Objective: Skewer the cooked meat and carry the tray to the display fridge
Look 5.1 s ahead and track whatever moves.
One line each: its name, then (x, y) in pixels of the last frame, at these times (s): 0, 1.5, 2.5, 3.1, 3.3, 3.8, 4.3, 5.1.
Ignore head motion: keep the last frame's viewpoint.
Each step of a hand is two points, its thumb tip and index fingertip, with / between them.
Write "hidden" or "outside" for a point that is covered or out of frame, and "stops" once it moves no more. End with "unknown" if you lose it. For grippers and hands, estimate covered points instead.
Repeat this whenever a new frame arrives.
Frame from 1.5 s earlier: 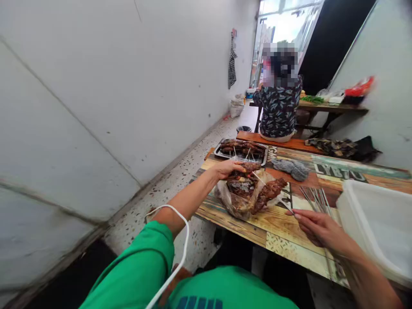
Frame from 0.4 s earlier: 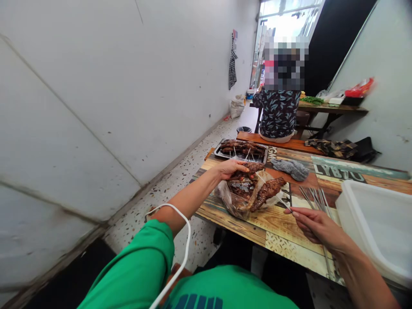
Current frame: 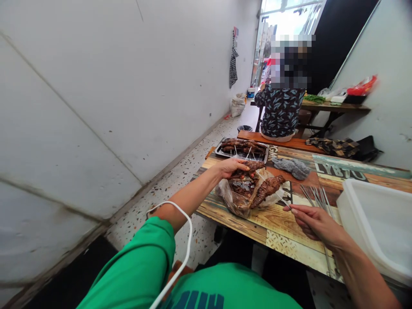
left hand: (251, 171)/(256, 168) (249, 165)/(257, 157) (249, 167)/(258, 159) (249, 169)/(259, 161) (250, 168)/(258, 161) (252, 171)/(261, 163) stops
right hand: (293, 210)/(283, 210) (281, 207)/(272, 206) (286, 210)/(277, 209) (299, 215)/(288, 213) (297, 214)/(286, 211) (294, 210)/(283, 209) (297, 209)/(288, 211) (288, 209)/(278, 210)

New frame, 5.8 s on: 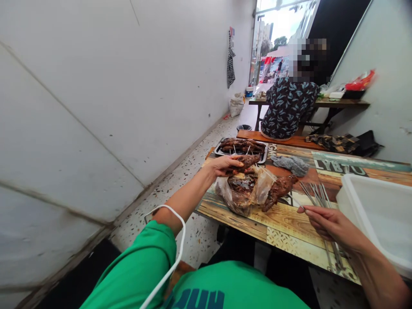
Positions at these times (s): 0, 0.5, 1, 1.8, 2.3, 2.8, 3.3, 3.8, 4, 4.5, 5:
pair of metal skewers: (294, 201) (285, 200) (285, 200) (286, 200) (285, 200) (285, 200) (286, 198) (284, 201) (284, 201) (280, 201) (281, 198)
thick piece of brown cooked meat: (279, 190) (271, 189) (270, 191) (272, 189) (270, 190) (270, 189) (272, 187) (270, 191) (270, 192) (267, 191) (266, 189)
right hand: (306, 211)/(293, 211) (299, 211)/(287, 211) (298, 212)/(287, 211) (300, 212)/(288, 212) (296, 211)/(285, 211) (296, 211)/(284, 211) (297, 208)/(286, 208) (296, 213)/(285, 212) (296, 214)/(285, 214) (291, 211)/(282, 212) (290, 211)/(281, 210)

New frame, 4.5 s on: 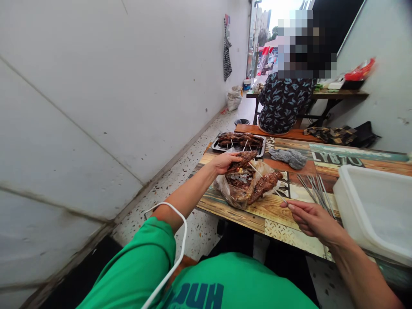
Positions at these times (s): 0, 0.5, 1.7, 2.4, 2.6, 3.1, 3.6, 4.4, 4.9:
pair of metal skewers: (277, 194) (278, 191) (277, 196) (279, 195) (278, 195) (276, 192) (273, 191) (269, 188) (269, 187)
thick piece of brown cooked meat: (265, 185) (264, 183) (264, 185) (266, 184) (265, 183) (263, 182) (261, 180) (258, 177) (256, 175)
long piece of brown cooked meat: (242, 160) (242, 160) (241, 160) (244, 160) (246, 159) (245, 159) (245, 158) (253, 162) (250, 163)
left hand: (243, 161)/(249, 156) (243, 159)/(249, 154) (243, 160)/(249, 156) (244, 159)/(251, 156) (245, 160)/(253, 155) (246, 156)/(252, 152) (245, 158)/(253, 150) (251, 163)/(257, 156) (251, 163)/(254, 158)
right hand: (288, 204)/(279, 205) (287, 204)/(279, 203) (287, 206)/(278, 205) (288, 207)/(278, 205) (286, 206)/(276, 204) (285, 204)/(276, 201) (281, 203)/(272, 201) (277, 199)/(270, 199) (274, 195)/(268, 196)

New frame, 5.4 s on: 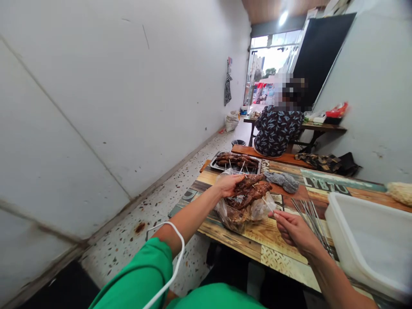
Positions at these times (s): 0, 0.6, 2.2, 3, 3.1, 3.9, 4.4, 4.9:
pair of metal skewers: (265, 203) (265, 203) (246, 170) hidden hidden hidden hidden hidden
thick piece of brown cooked meat: (254, 192) (254, 193) (231, 163) hidden hidden hidden hidden hidden
long piece of brown cooked meat: (248, 182) (249, 183) (231, 156) hidden hidden hidden hidden hidden
single metal skewer: hidden hidden hidden hidden (315, 242) (295, 250) (277, 232) (273, 236)
left hand: (247, 178)/(249, 179) (250, 178)/(251, 180) (247, 199)/(253, 192) (236, 203)/(242, 201) (233, 207)/(240, 206) (236, 198)/(241, 199) (246, 192)/(244, 189) (247, 192)/(248, 188)
right hand: (273, 214)/(268, 216) (273, 215)/(268, 216) (245, 155)/(248, 161) (313, 229)/(309, 230) (314, 228)/(310, 230) (288, 241)/(286, 242) (280, 240)/(272, 233) (272, 237)/(263, 230)

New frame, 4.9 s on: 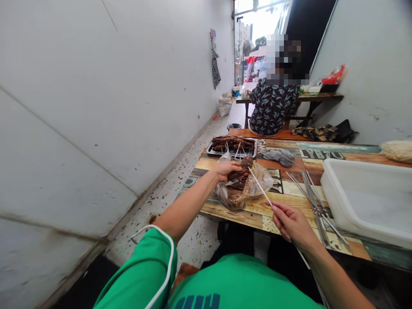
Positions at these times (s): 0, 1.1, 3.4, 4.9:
single metal skewer: (272, 206) (276, 206) (263, 206) (262, 197)
left hand: (244, 171)/(245, 166) (242, 167)/(237, 164) (235, 164)/(234, 160) unknown
right hand: (270, 206)/(263, 202) (273, 206)/(267, 203) (259, 203)/(253, 200) (254, 189)/(249, 188)

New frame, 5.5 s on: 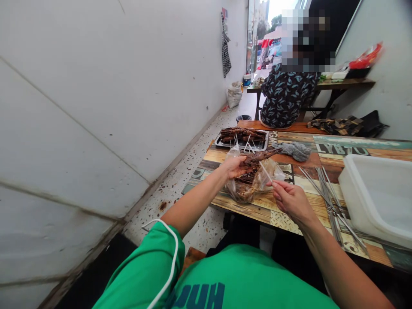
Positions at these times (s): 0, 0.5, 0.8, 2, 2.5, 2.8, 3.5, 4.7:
single metal skewer: (276, 188) (285, 186) (288, 187) (288, 188) (288, 190) (286, 191) (280, 198) (275, 197)
tapered piece of brown cooked meat: (259, 157) (266, 160) (271, 158) (269, 161) (271, 163) (270, 164) (266, 172) (265, 172)
slim piece of brown cooked meat: hidden hidden hidden hidden (247, 150) (243, 158) (241, 164) (242, 155)
left hand: (249, 160)/(250, 159) (242, 183)/(245, 182) (250, 186)/(253, 183) unknown
right hand: (270, 182)/(265, 183) (283, 187)/(277, 188) (285, 186)/(279, 188) (286, 188)/(279, 189) (286, 190)/(279, 191) (284, 192)/(277, 192) (281, 201)/(274, 201) (280, 205)/(271, 206)

